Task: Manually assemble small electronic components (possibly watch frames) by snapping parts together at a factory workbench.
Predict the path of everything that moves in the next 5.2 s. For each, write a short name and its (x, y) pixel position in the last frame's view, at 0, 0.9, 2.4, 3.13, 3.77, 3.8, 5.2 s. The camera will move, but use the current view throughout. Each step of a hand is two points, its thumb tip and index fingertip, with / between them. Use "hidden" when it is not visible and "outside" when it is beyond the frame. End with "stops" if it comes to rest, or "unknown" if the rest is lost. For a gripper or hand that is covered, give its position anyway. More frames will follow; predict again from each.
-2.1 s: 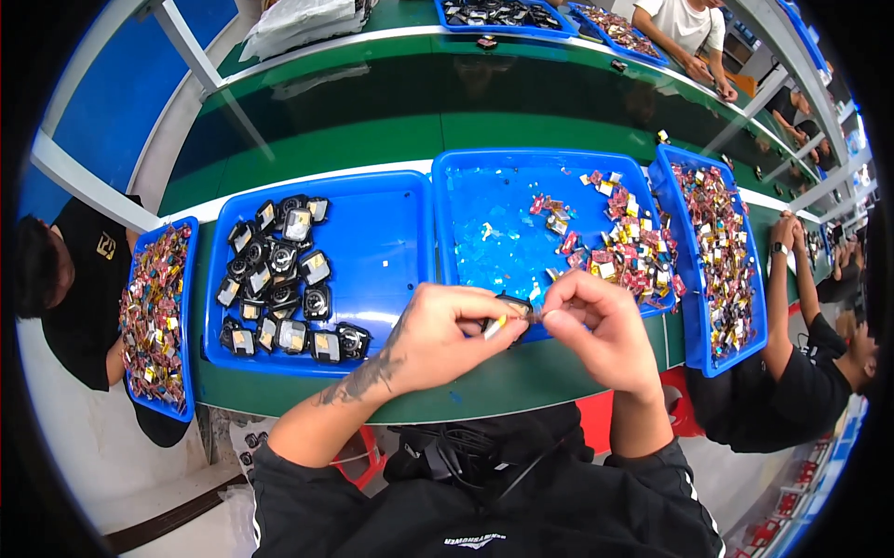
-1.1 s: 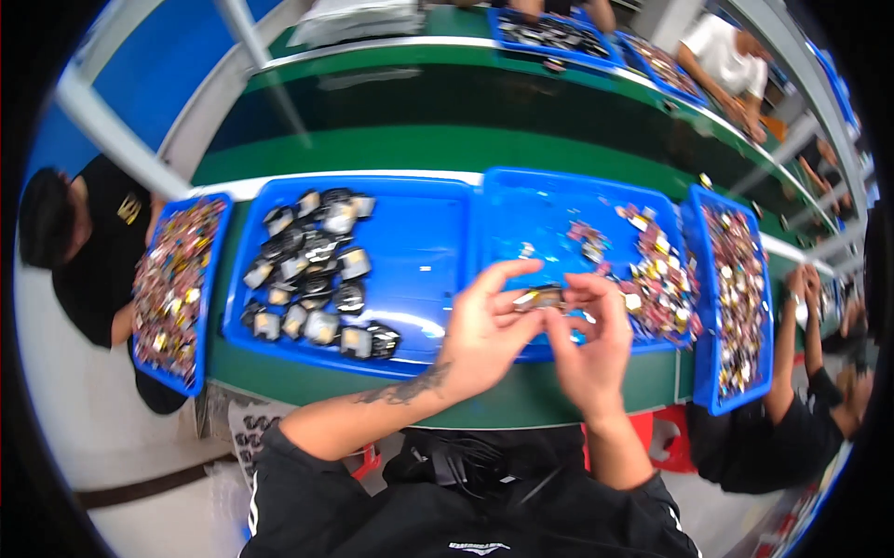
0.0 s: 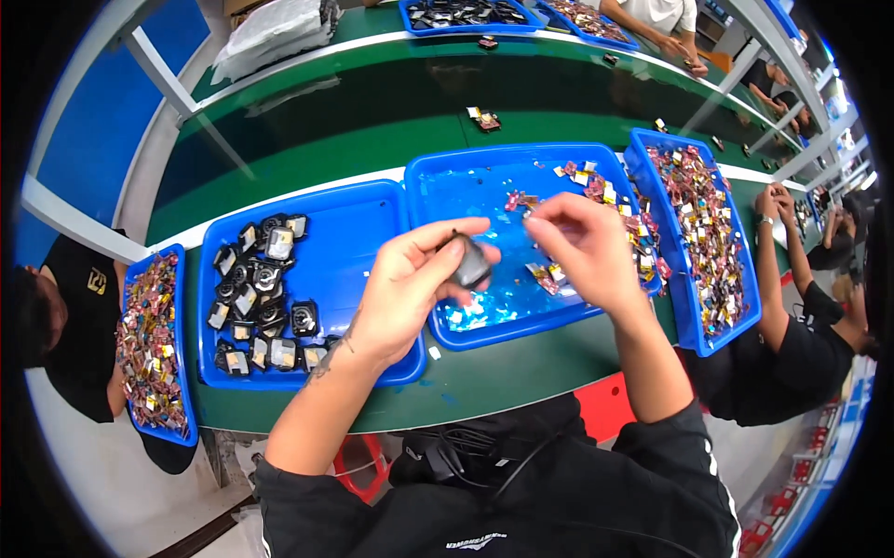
black watch case: (469, 262) (484, 265) (473, 247) (499, 250) (512, 270) (511, 267) (498, 262)
red circuit board with battery: (528, 209) (526, 300) (526, 294) (499, 298) (505, 311) (503, 311) (523, 297)
left hand: (465, 235)/(482, 217) (522, 312)/(523, 287) (473, 268)/(466, 215) (492, 283)/(498, 234) (494, 293)/(502, 245) (493, 290)/(501, 243) (497, 300)/(514, 264)
right hand: (535, 228)/(538, 226) (547, 281)/(543, 274) (536, 280)/(527, 257) (502, 271)/(505, 261) (507, 275)/(546, 273) (506, 274)/(546, 271) (533, 300)/(533, 275)

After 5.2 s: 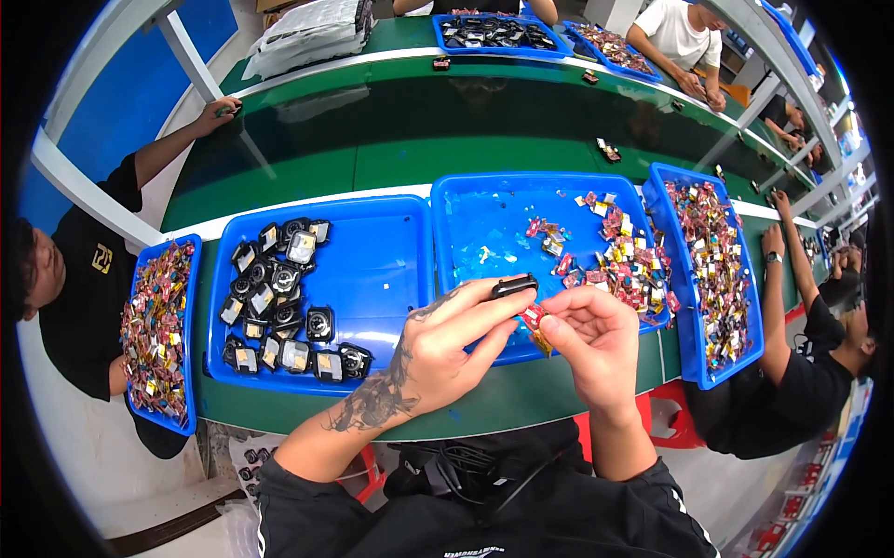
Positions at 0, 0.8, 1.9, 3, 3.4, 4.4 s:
black watch case: (514, 286) (513, 306) (512, 289) outside hidden hidden
red circuit board with battery: (535, 321) (533, 315) (540, 292) outside hidden hidden
left hand: (509, 323)/(529, 290) (515, 318)/(520, 309) (510, 309)/(495, 260) unknown
right hand: (544, 324)/(545, 301) (544, 323)/(547, 306) (522, 304)/(555, 282) outside outside (559, 262)/(570, 235)

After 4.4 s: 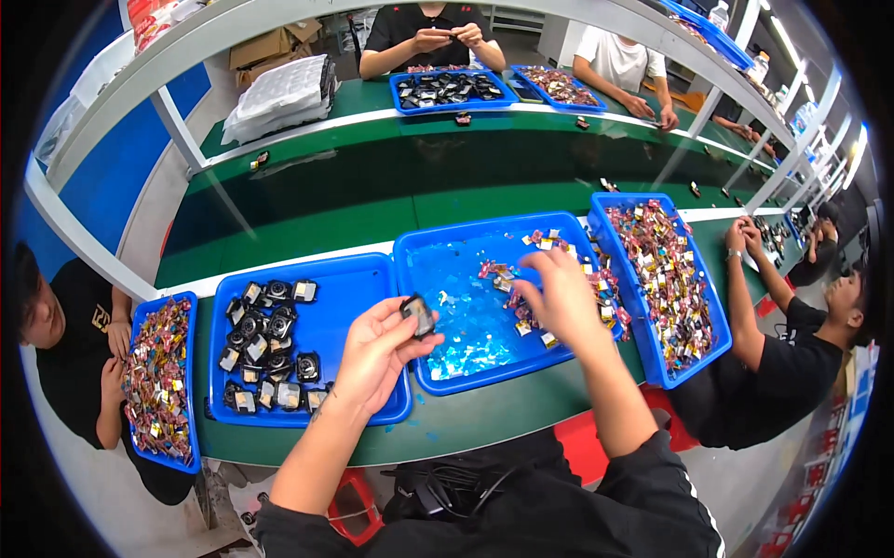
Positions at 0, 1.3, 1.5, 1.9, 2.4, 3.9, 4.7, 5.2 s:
black watch case: (418, 317) (436, 320) (436, 323) (441, 327) (441, 328) (453, 334) (441, 322) (458, 316)
red circuit board with battery: hidden (463, 336) (477, 343) (479, 346) (479, 349) (478, 370) (470, 352) (467, 357)
left hand: (415, 315)/(416, 301) (464, 345)/(462, 334) (464, 344)/(464, 336) (468, 349)/(465, 337) (468, 349)/(465, 338) (478, 360)/(476, 349) (456, 344)/(452, 304) (450, 340)/(456, 303)
right hand: (514, 296)/(522, 271) (468, 327)/(477, 324) (495, 315)/(497, 309) (474, 330)/(482, 327) (484, 334)/(492, 329) (492, 338)/(483, 326) (486, 345)/(484, 332) (465, 334)/(460, 318)

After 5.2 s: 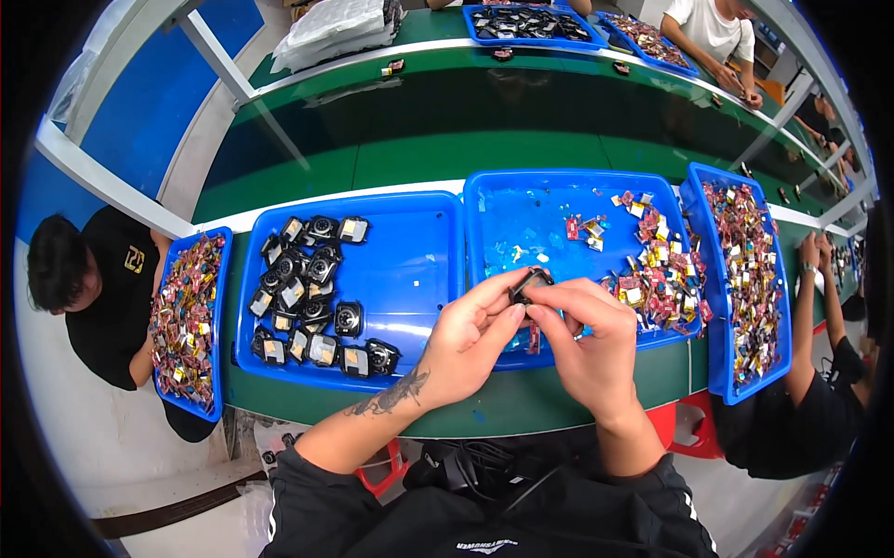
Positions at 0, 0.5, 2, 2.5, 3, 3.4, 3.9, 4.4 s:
black watch case: (531, 285) (536, 290) (528, 319) (529, 308) (532, 314) (515, 262) (589, 149) (589, 149)
red circuit board with battery: (534, 335) (530, 339) (545, 352) (529, 338) (529, 334) (515, 278) (581, 142) (581, 142)
left hand: (517, 312)/(529, 267) (521, 319)/(534, 273) (525, 340)/(538, 324) (533, 336)/(549, 311) (537, 332)/(552, 299) (482, 271)/(480, 214) (401, 252)/(399, 244) (436, 236)/(439, 226)
right hand: (536, 307)/(535, 288) (540, 310)/(542, 298) (563, 330)/(568, 322) (554, 326)/(574, 299) (552, 322)/(578, 286) (544, 255)/(551, 221) (564, 138)/(571, 126) (600, 231)/(599, 221)

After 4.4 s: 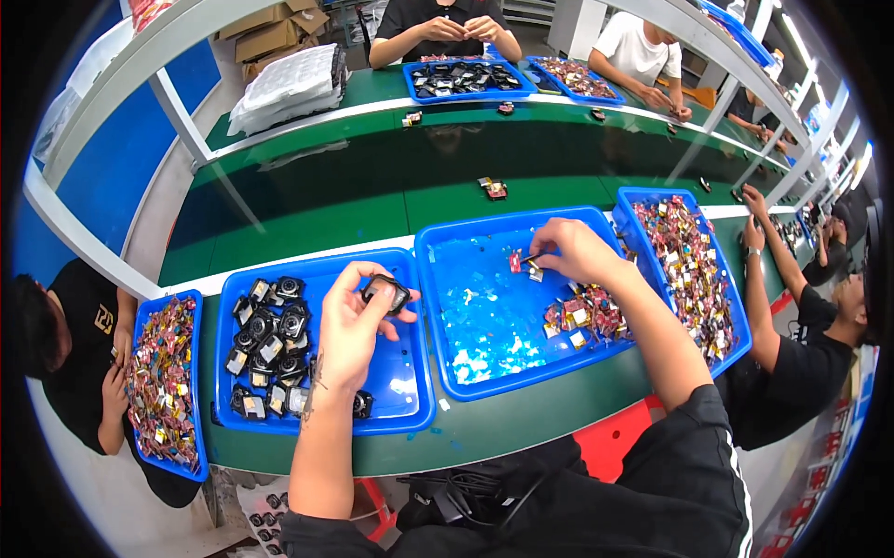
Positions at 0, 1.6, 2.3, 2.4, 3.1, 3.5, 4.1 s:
black watch case: (386, 293) (452, 354) (442, 348) (443, 348) (457, 327) (474, 320) (474, 318)
red circuit board with battery: (522, 262) (508, 349) (500, 355) (500, 360) (499, 331) (483, 359) (481, 360)
left hand: (393, 286)/(396, 277) (489, 352)/(487, 341) (486, 340)/(490, 341) (486, 341)/(492, 344) (467, 339)/(464, 301) (473, 343)/(479, 299) (477, 346)/(482, 304)
right hand: (542, 264)/(539, 255) (494, 328)/(503, 321) (533, 313)/(530, 300) (521, 320)/(509, 299) (517, 330)/(519, 319) (491, 337)/(488, 326) (488, 337)/(490, 330)

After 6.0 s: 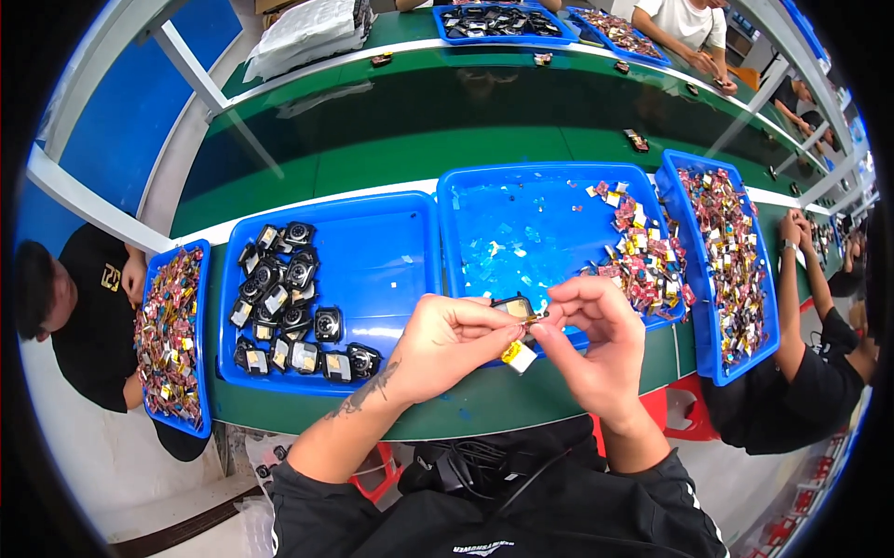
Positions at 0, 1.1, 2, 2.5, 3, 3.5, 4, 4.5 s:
black watch case: (513, 308) (532, 133) (577, 147) stops
red circuit board with battery: (522, 342) (527, 124) (573, 136) stops
black watch case: hidden hidden (407, 264) (475, 284) (461, 283) (454, 295) (474, 304) (464, 306)
red circuit board with battery: hidden (498, 303) (521, 273) (538, 299) (524, 313) (513, 300) (518, 315) (507, 299)
left hand: (510, 334)/(524, 316) (347, 318)/(332, 288) (410, 255)/(430, 230) (514, 314)/(518, 284) (501, 310)/(503, 296) (497, 301)/(491, 291) (511, 321)/(511, 306) (508, 306)/(514, 301)
right hand: (535, 329)/(554, 290) (536, 143)/(549, 116) (540, 268)/(544, 266) (546, 273)/(544, 267) (529, 311)/(526, 297) (555, 298)/(544, 266) (526, 302)/(531, 293) (543, 292)/(531, 260)

